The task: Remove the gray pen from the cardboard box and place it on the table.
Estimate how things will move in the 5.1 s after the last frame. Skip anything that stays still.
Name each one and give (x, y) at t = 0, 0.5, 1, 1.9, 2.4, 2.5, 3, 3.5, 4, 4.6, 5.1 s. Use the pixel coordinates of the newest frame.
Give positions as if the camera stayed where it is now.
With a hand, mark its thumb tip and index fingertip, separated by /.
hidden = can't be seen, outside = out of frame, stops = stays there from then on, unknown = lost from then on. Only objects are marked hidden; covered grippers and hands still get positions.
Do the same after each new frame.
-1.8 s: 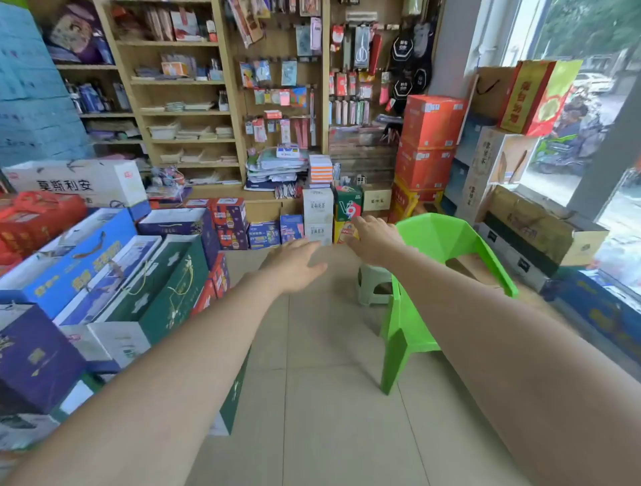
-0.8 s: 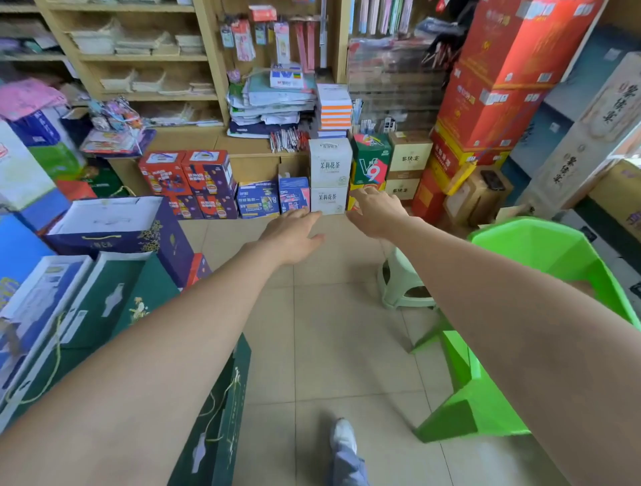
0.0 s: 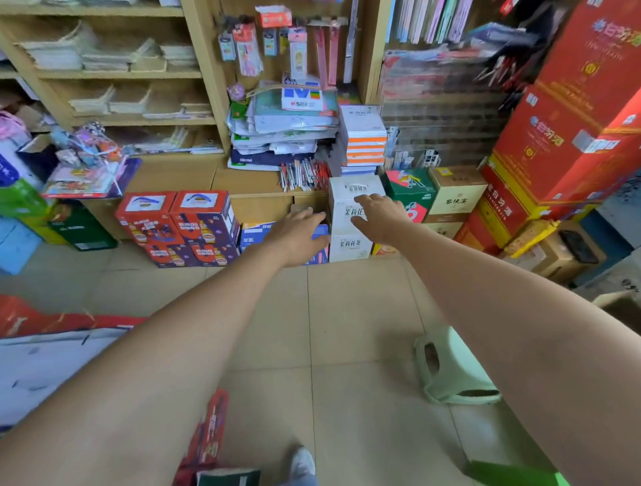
left hand: (328, 233)/(322, 208) (308, 161)/(304, 148) (298, 116)/(295, 108) (294, 97)/(293, 94) (292, 125)/(293, 124) (293, 131)/(294, 131) (302, 163)/(305, 158) (303, 172)/(308, 165) (302, 174)/(306, 167) (296, 171)/(297, 169) (304, 161)/(303, 166)
right hand: (352, 215)/(358, 196) (326, 148)/(331, 140) (312, 108)/(315, 103) (309, 95)/(311, 93) (308, 120)/(309, 121) (309, 125)/(310, 127) (322, 159)/(322, 164) (319, 175)/(328, 174) (321, 175)/(327, 175) (306, 171)/(312, 172) (308, 169)/(310, 169)

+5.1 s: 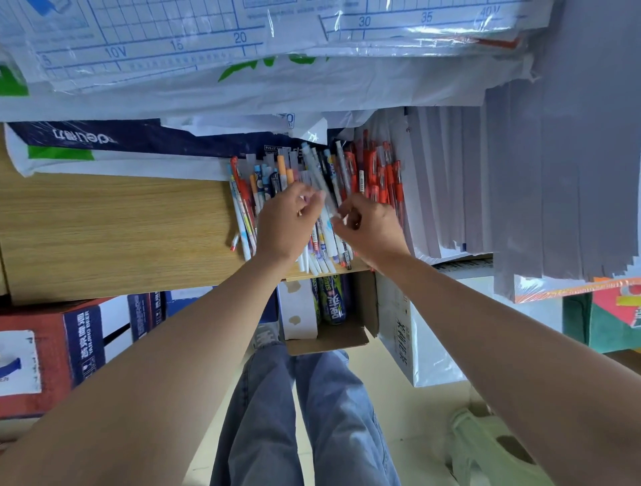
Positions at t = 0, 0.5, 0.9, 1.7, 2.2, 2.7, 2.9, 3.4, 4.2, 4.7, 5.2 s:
gray and white pens: (320, 185) (295, 184) (295, 188) (265, 210) (236, 210) outside outside outside outside outside outside
left hand: (320, 191)/(314, 197) (296, 190)/(299, 206) (310, 175)/(314, 193) (265, 191)/(277, 197) (253, 196)/(252, 212) outside/(3, 249) outside outside outside outside outside
right hand: (336, 217)/(341, 219) (352, 197)/(360, 198) (310, 216)/(321, 219) (324, 189)/(340, 194) (277, 222)/(279, 222) (79, 265)/(80, 270) outside outside outside outside outside

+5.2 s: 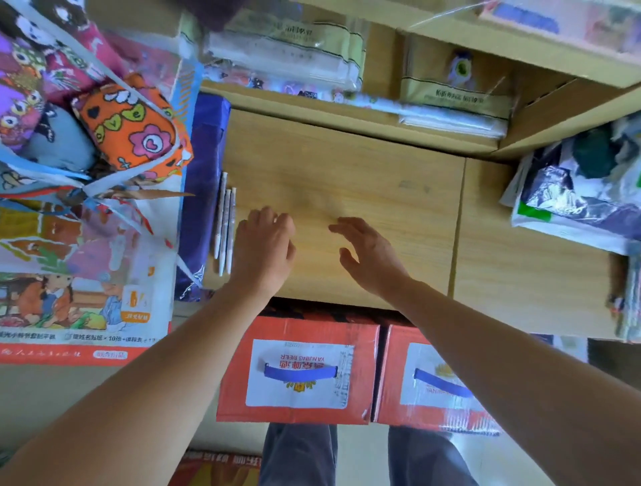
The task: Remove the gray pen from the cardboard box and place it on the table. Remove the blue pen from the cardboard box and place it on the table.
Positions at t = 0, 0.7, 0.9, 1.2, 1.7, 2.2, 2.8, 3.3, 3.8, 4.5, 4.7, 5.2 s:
blue patterned pens: hidden hidden hidden hidden hidden outside outside outside outside (491, 268) (409, 258) (312, 241)
left hand: (282, 242)/(284, 232) (533, 312)/(535, 281) (547, 310)/(539, 282) (634, 294)/(627, 282) outside/(633, 278) outside outside outside outside (498, 241)/(510, 247) (413, 231)/(419, 236) (285, 249)/(283, 238)
right hand: (343, 247)/(330, 226) (567, 324)/(555, 295) (629, 308)/(618, 296) outside outside outside outside outside outside (485, 277)/(488, 290) (405, 264)/(400, 270) (309, 246)/(320, 253)

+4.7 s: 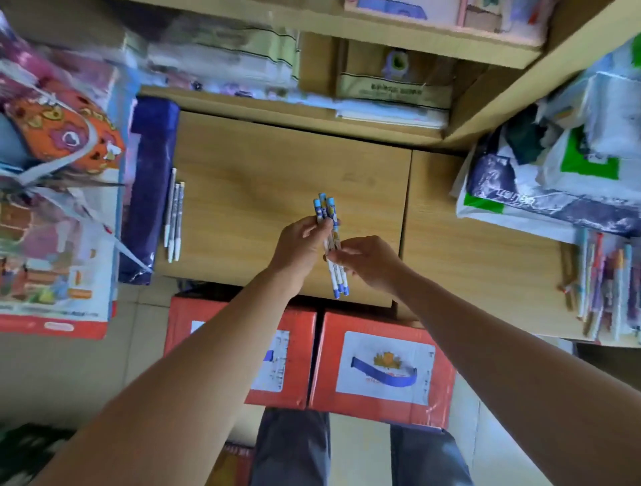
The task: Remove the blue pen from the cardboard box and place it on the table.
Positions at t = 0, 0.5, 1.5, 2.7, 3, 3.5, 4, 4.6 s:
blue patterned pens: (332, 246) (225, 228) (193, 217) hidden hidden hidden hidden hidden
light blue and white pens: hidden hidden hidden (577, 268) (577, 268) (577, 270) (582, 277) (568, 277)
left hand: (331, 218)/(339, 223) (226, 239)/(226, 228) (216, 225)/(215, 211) (509, 307)/(510, 277) (546, 285)/(544, 271) (587, 263)/(567, 262) (595, 271)/(578, 277) (578, 274)/(562, 273)
right hand: (328, 251)/(329, 258) (252, 237)/(257, 242) (224, 239)/(229, 235) (600, 300)/(594, 293) (589, 295)/(585, 295) (629, 296)/(623, 294) (611, 286)/(620, 289) (602, 280)/(613, 287)

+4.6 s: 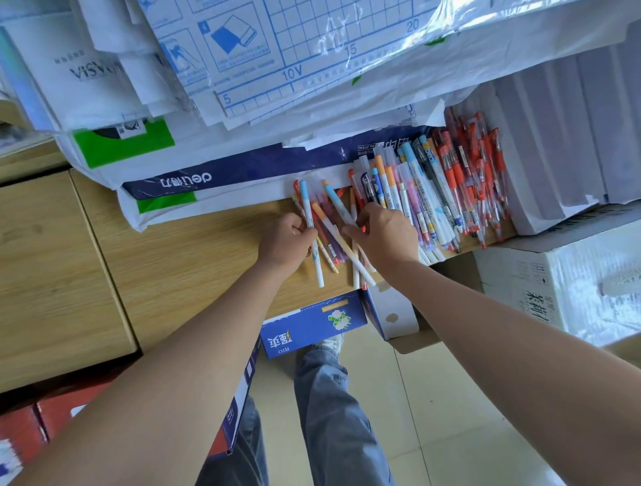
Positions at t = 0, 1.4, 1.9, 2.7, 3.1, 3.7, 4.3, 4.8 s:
light blue and white pens: (312, 233) (365, 218) (323, 234) (362, 231) (332, 238) (50, 341) (33, 320) (28, 315)
left hand: (315, 228)/(310, 229) (369, 193)/(368, 204) (324, 210)/(330, 217) (367, 211)/(367, 218) (329, 215)/(333, 218) (42, 319)/(49, 328) (31, 307)/(29, 309) outside
right hand: (346, 222)/(366, 222) (417, 200)/(419, 197) (337, 233)/(336, 234) (428, 208)/(441, 207) (368, 234)/(370, 233) (81, 336)/(93, 340) (47, 316)/(64, 305) (41, 321)/(54, 293)

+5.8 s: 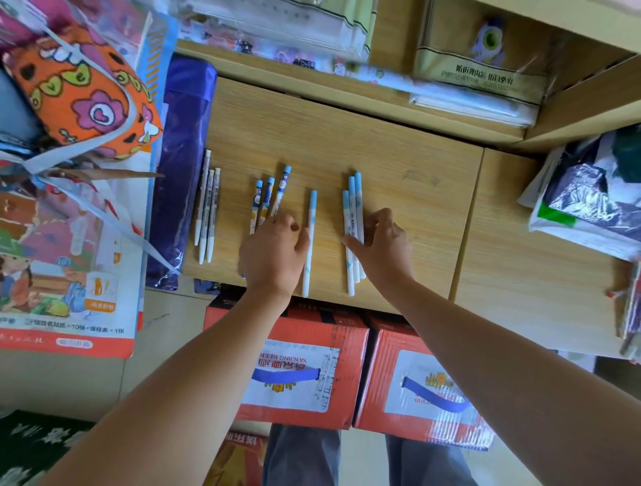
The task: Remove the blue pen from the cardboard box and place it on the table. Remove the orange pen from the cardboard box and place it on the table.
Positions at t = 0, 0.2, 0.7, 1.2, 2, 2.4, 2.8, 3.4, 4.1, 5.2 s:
blue patterned pens: (261, 208) (261, 208) (261, 208) (262, 188) (268, 209) (268, 209) (268, 209) hidden hidden hidden
blue patterned pen: (279, 197) (284, 204) (284, 204) (272, 181) (283, 199) (283, 199) (283, 199) hidden hidden hidden
light blue and white pens: (354, 230) (359, 234) (352, 234) (330, 221) (331, 227) (340, 229) (362, 243) hidden hidden hidden
orange and white pens: outside outside outside outside outside outside outside outside (637, 317) outside
left hand: (304, 224)/(294, 225) (328, 227)/(319, 232) (317, 223)/(311, 217) (265, 203)/(251, 185) (313, 294)/(316, 221) (334, 269)/(333, 238) (483, 305)/(491, 292) (608, 322)/(595, 314) outside/(632, 307) outside
right hand: (344, 234)/(368, 223) (353, 235)/(371, 235) (343, 237)/(370, 231) (312, 227)/(344, 217) (325, 237)/(342, 232) (360, 249)/(364, 250) (520, 303)/(518, 291) outside outside outside

